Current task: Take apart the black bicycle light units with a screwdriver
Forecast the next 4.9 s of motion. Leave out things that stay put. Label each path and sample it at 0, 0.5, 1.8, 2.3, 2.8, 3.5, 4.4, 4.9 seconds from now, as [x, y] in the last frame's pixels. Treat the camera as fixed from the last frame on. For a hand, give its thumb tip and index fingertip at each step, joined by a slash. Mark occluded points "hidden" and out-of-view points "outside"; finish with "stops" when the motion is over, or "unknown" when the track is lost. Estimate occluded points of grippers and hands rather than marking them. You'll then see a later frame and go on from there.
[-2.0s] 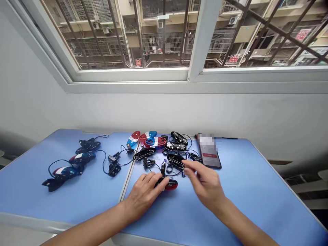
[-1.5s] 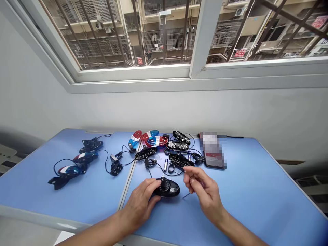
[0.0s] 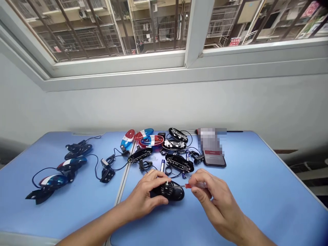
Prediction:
small screwdriver with clear and red handle: [190, 185] [179, 180] [174, 180] [173, 184] [173, 175] [170, 176] [168, 178] [170, 175]
small black mounting clamp: [167, 188] [164, 189] [162, 192] stops
left hand: [168, 199]/[174, 182] [171, 209]/[168, 187] [169, 207]/[168, 188] [170, 210]/[169, 188] [169, 209]/[169, 187] stops
right hand: [193, 184]/[191, 190] [180, 179]/[182, 180] [173, 175]/[175, 183] [179, 181]/[176, 189] [179, 172]/[173, 166] [178, 170]/[166, 155] [179, 172]/[167, 164] [178, 171]/[169, 156]

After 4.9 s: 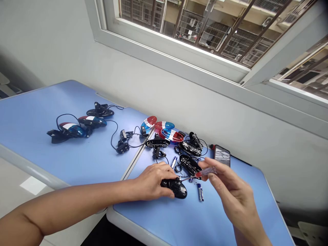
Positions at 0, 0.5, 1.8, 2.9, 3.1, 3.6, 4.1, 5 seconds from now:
small screwdriver with clear and red handle: [199, 174] [200, 173] [199, 174] [199, 176] [201, 174] [204, 172] [231, 172] [220, 192]
small black mounting clamp: [172, 182] [172, 182] [172, 183] [171, 183] [171, 182] [170, 178] [169, 155] [176, 156]
left hand: [176, 200]/[179, 183] [177, 199]/[179, 183] [174, 200]/[179, 183] [176, 191]/[180, 182] [176, 190]/[182, 181] [171, 181]/[182, 177] [172, 157]/[175, 157] [172, 201]/[186, 182]
right hand: [209, 174]/[206, 157] [207, 171]/[204, 156] [209, 172]/[206, 163] [204, 170]/[205, 164] [209, 172]/[204, 164] [212, 168]/[206, 160] [240, 171]/[237, 163] [225, 190]/[225, 183]

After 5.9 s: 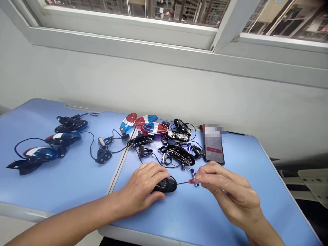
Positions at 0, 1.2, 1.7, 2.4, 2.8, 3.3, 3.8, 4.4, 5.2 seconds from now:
black oval bicycle light unit: [165, 184] [165, 184] [165, 184] [165, 184] [165, 184] [165, 184] [165, 184] [167, 183] [166, 175]
small screwdriver with clear and red handle: [193, 181] [191, 178] [193, 179] [192, 175] [190, 174] [192, 175] [192, 173] [160, 187] hidden
left hand: [166, 195]/[170, 180] [165, 194]/[172, 178] [166, 195]/[172, 177] [167, 194]/[173, 177] [165, 194]/[171, 176] [164, 195]/[171, 177] [164, 194]/[171, 177] [166, 193]/[171, 177] [166, 182]/[171, 166]
right hand: [205, 181]/[194, 179] [198, 177]/[197, 174] [201, 178]/[208, 165] [198, 178]/[199, 173] [196, 176]/[197, 169] [199, 174]/[207, 167] [200, 173]/[198, 167] [185, 183]/[183, 168] [139, 240]/[133, 231]

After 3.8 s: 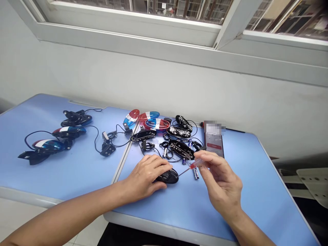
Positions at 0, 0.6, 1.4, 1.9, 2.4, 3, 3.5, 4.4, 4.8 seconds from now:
black oval bicycle light unit: [167, 176] [168, 175] [168, 168] [164, 163] [165, 166] [167, 169] stops
small screwdriver with clear and red handle: [193, 166] [161, 179] hidden hidden [161, 205] [191, 164] [188, 164] [195, 163] [193, 165]
left hand: [166, 186]/[173, 170] [167, 185]/[172, 169] [167, 174]/[172, 159] [165, 171]/[170, 156] [165, 172]/[171, 157] [165, 175]/[172, 162] stops
right hand: [200, 165]/[199, 158] [186, 174]/[184, 159] [142, 225]/[136, 217] [144, 213]/[135, 197] [167, 200]/[164, 205] [194, 165]/[192, 160] [190, 165]/[188, 163] [203, 165]/[199, 153] [198, 167]/[193, 159]

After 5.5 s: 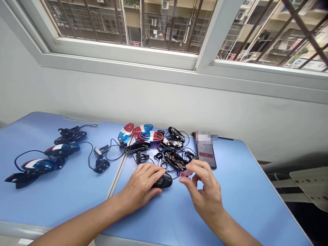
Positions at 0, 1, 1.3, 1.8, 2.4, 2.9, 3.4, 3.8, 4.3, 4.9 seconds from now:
small screwdriver with clear and red handle: [183, 174] [185, 172] [185, 172] [186, 170] [185, 168] [185, 169] [185, 169] [185, 169] [187, 166] [184, 171]
right hand: [186, 174]/[185, 168] [189, 173]/[192, 164] [187, 170]/[189, 166] [188, 169]/[192, 158] [187, 168]/[190, 155] [187, 166]/[190, 153] [188, 167]/[189, 156] [189, 166]/[189, 154] [191, 160]/[193, 151] [189, 172]/[187, 161]

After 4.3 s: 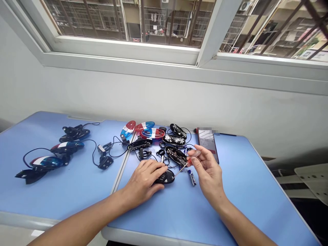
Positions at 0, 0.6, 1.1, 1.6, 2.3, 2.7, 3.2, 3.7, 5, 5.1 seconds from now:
small screwdriver with clear and red handle: [189, 161] [186, 166] [188, 166] [186, 168] [183, 174] [185, 167] stops
right hand: [193, 156]/[195, 147] [192, 167]/[189, 156] [195, 166]/[193, 155] [191, 168]/[189, 157] [184, 175]/[181, 166] [190, 166]/[189, 155] [192, 165]/[188, 158] [189, 167]/[190, 157] [191, 164]/[191, 156] [190, 164]/[190, 155]

